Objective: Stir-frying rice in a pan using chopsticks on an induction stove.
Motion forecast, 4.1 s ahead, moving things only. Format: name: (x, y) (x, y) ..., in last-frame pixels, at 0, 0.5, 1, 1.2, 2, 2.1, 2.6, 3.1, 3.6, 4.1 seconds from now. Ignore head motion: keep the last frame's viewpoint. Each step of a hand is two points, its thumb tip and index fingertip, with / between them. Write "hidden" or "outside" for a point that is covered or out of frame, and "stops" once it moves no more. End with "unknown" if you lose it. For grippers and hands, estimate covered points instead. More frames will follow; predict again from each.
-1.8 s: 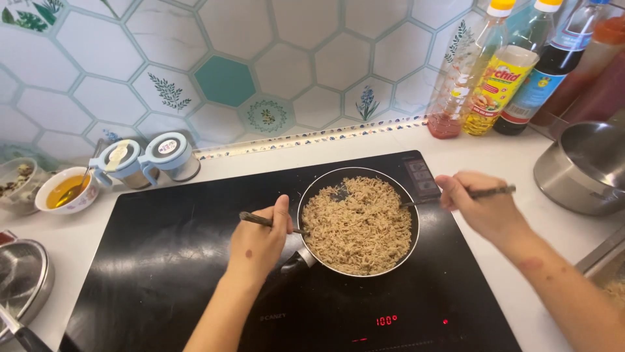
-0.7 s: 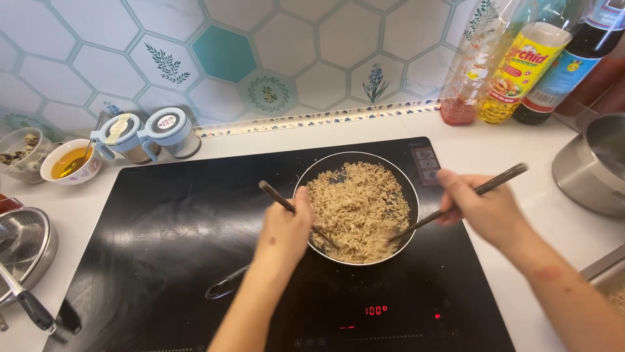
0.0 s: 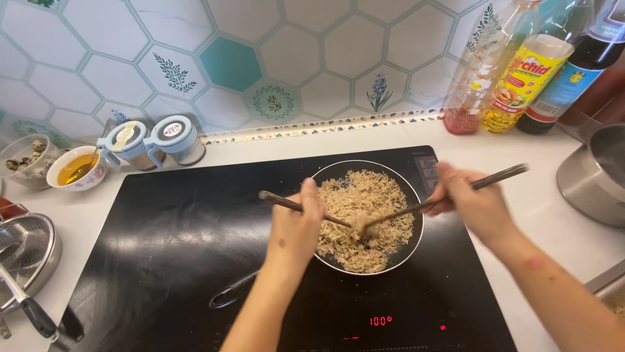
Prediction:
dark wooden chopstick: (307, 209) (308, 211) (315, 211) (287, 199) (319, 202) (311, 205) (300, 210) (291, 219) stops
dark wooden chopstick: (446, 198) (451, 192) (444, 199) (477, 177) (424, 192) (431, 194) (442, 189) (454, 200) (461, 202) (464, 203)
left hand: (312, 183)/(319, 219) (313, 182)/(323, 216) (318, 183)/(326, 214) (291, 167)/(303, 197) (326, 178)/(329, 207) (319, 176)/(327, 210) (309, 179)/(315, 213) (296, 185)/(312, 219) (295, 187)/(311, 226) (295, 186)/(307, 226)
right hand: (446, 167)/(439, 197) (450, 164)/(440, 192) (439, 177)/(430, 200) (477, 149)/(464, 177) (412, 176)/(410, 195) (422, 175)/(414, 194) (440, 166)/(430, 191) (444, 176)/(435, 205) (456, 178)/(445, 206) (458, 177)/(447, 206)

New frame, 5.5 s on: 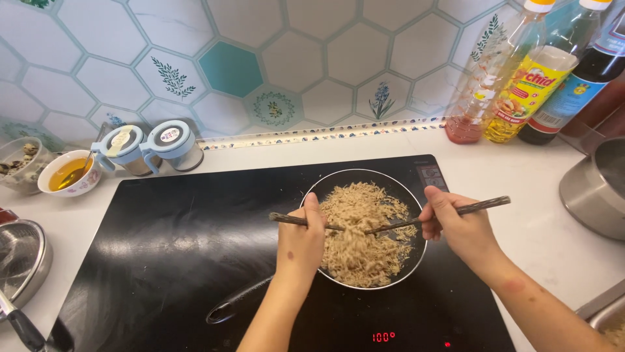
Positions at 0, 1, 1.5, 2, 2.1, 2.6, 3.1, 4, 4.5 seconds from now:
dark wooden chopstick: (308, 223) (305, 213) (307, 214) (301, 225) (305, 223) (310, 225) (308, 228) (279, 225) (273, 218)
dark wooden chopstick: (439, 215) (430, 201) (424, 198) (442, 221) (440, 221) (447, 221) (443, 221) (472, 209) (478, 202)
left hand: (312, 196)/(323, 227) (311, 186)/(320, 216) (314, 187)/(321, 213) (303, 198)/(315, 229) (310, 195)/(322, 230) (315, 198)/(324, 235) (313, 202)/(323, 237) (285, 199)/(297, 236) (277, 189)/(288, 224)
right hand: (432, 191)/(426, 218) (420, 185)/(414, 203) (411, 183)/(408, 202) (435, 202)/(427, 222) (430, 202)/(423, 225) (437, 200)/(431, 225) (439, 194)/(434, 225) (462, 181)/(459, 210) (470, 176)/(462, 201)

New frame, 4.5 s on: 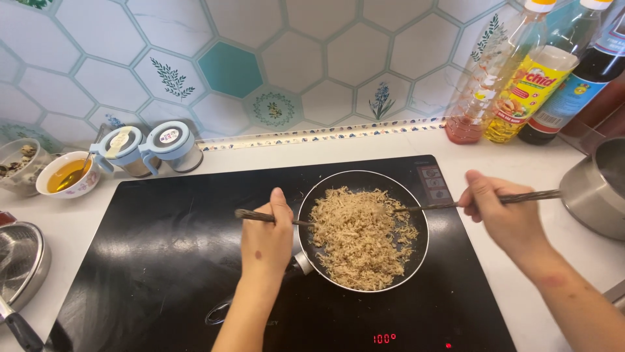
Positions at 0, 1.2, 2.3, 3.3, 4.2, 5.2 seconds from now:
dark wooden chopstick: (273, 219) (309, 216) (304, 232) (298, 230) (320, 238) (299, 238)
dark wooden chopstick: (478, 202) (424, 205) (449, 229) (450, 230) (436, 217) (421, 191)
left hand: (278, 190)/(289, 225) (314, 189)/(323, 217) (307, 205)/(316, 242) (302, 204)/(310, 240) (332, 209)/(328, 241) (307, 208)/(315, 240)
right hand: (471, 176)/(463, 201) (414, 191)/(409, 205) (442, 206)/(432, 229) (444, 203)/(439, 231) (419, 203)/(424, 223) (402, 178)/(405, 195)

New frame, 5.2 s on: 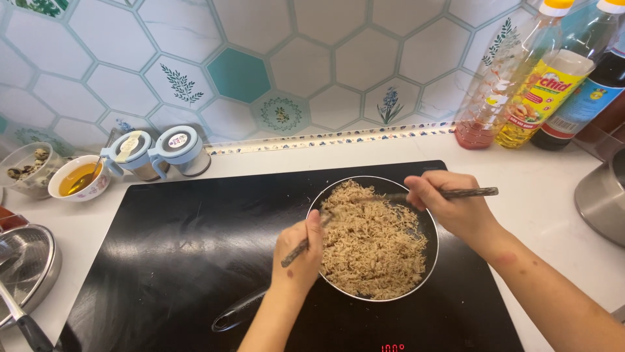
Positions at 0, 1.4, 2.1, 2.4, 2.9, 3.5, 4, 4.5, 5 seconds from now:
dark wooden chopstick: (306, 242) (286, 242) (321, 249) (291, 241) (303, 227) (292, 226) (285, 219) (301, 222) (318, 228)
dark wooden chopstick: (430, 196) (486, 218) (464, 230) (512, 219) (495, 212) (486, 216) (496, 205) (464, 209) (455, 217)
left hand: (314, 212)/(322, 244) (295, 211)/(300, 251) (326, 218)/(336, 252) (303, 209)/(303, 248) (312, 199)/(318, 236) (303, 198)/(309, 238) (297, 188)/(303, 224) (312, 194)/(318, 235) (324, 200)/(330, 236)
right hand: (411, 182)/(413, 199) (471, 198)/(469, 220) (451, 210)/(446, 234) (500, 189)/(494, 220) (482, 182)/(477, 216) (487, 178)/(482, 217) (488, 174)/(483, 207) (463, 182)/(453, 211) (447, 194)/(440, 220)

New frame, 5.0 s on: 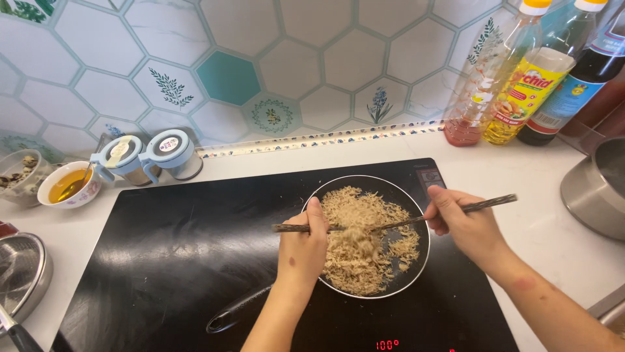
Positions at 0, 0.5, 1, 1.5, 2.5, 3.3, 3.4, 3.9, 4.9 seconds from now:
dark wooden chopstick: (310, 228) (311, 226) (310, 221) (310, 224) (302, 242) (285, 237) (279, 239) (276, 239) (288, 232)
dark wooden chopstick: (444, 213) (440, 214) (422, 204) (422, 206) (450, 234) (479, 217) (497, 220) (497, 211) (465, 210)
left hand: (315, 200)/(322, 235) (317, 199)/(326, 234) (317, 193)/(325, 226) (320, 197)/(323, 230) (308, 215)/(322, 248) (293, 206)/(306, 243) (290, 214)/(292, 259) (288, 208)/(293, 247) (293, 198)/(308, 239)
right hand: (436, 190)/(430, 216) (432, 195)/(424, 215) (413, 191)/(408, 205) (411, 193)/(407, 210) (439, 215)/(429, 234) (476, 192)/(465, 218) (473, 195)/(474, 225) (486, 180)/(480, 213) (464, 186)/(451, 211)

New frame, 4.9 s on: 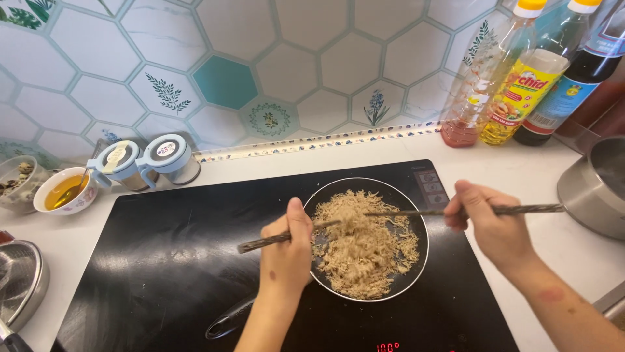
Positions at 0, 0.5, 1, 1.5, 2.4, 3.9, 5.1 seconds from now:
dark wooden chopstick: (289, 235) (298, 238) (318, 282) (383, 266) (423, 256) (427, 199) (432, 264)
dark wooden chopstick: (464, 211) (452, 206) (446, 241) (392, 269) (426, 250) (422, 193) (431, 257)
light brown rice: (362, 243) (366, 242) (361, 238) (346, 235) (350, 243) (353, 242) (344, 245)
left hand: (293, 201)/(309, 242) (306, 205)/(313, 237) (335, 250)/(333, 278) (369, 268)/(362, 262) (276, 296)/(263, 288) stops
right hand: (463, 187)/(450, 212) (440, 190)/(436, 207) (432, 229)/(435, 247) (356, 274)/(351, 251) (406, 247)/(410, 247) (415, 188)/(415, 190) (410, 244)/(420, 256)

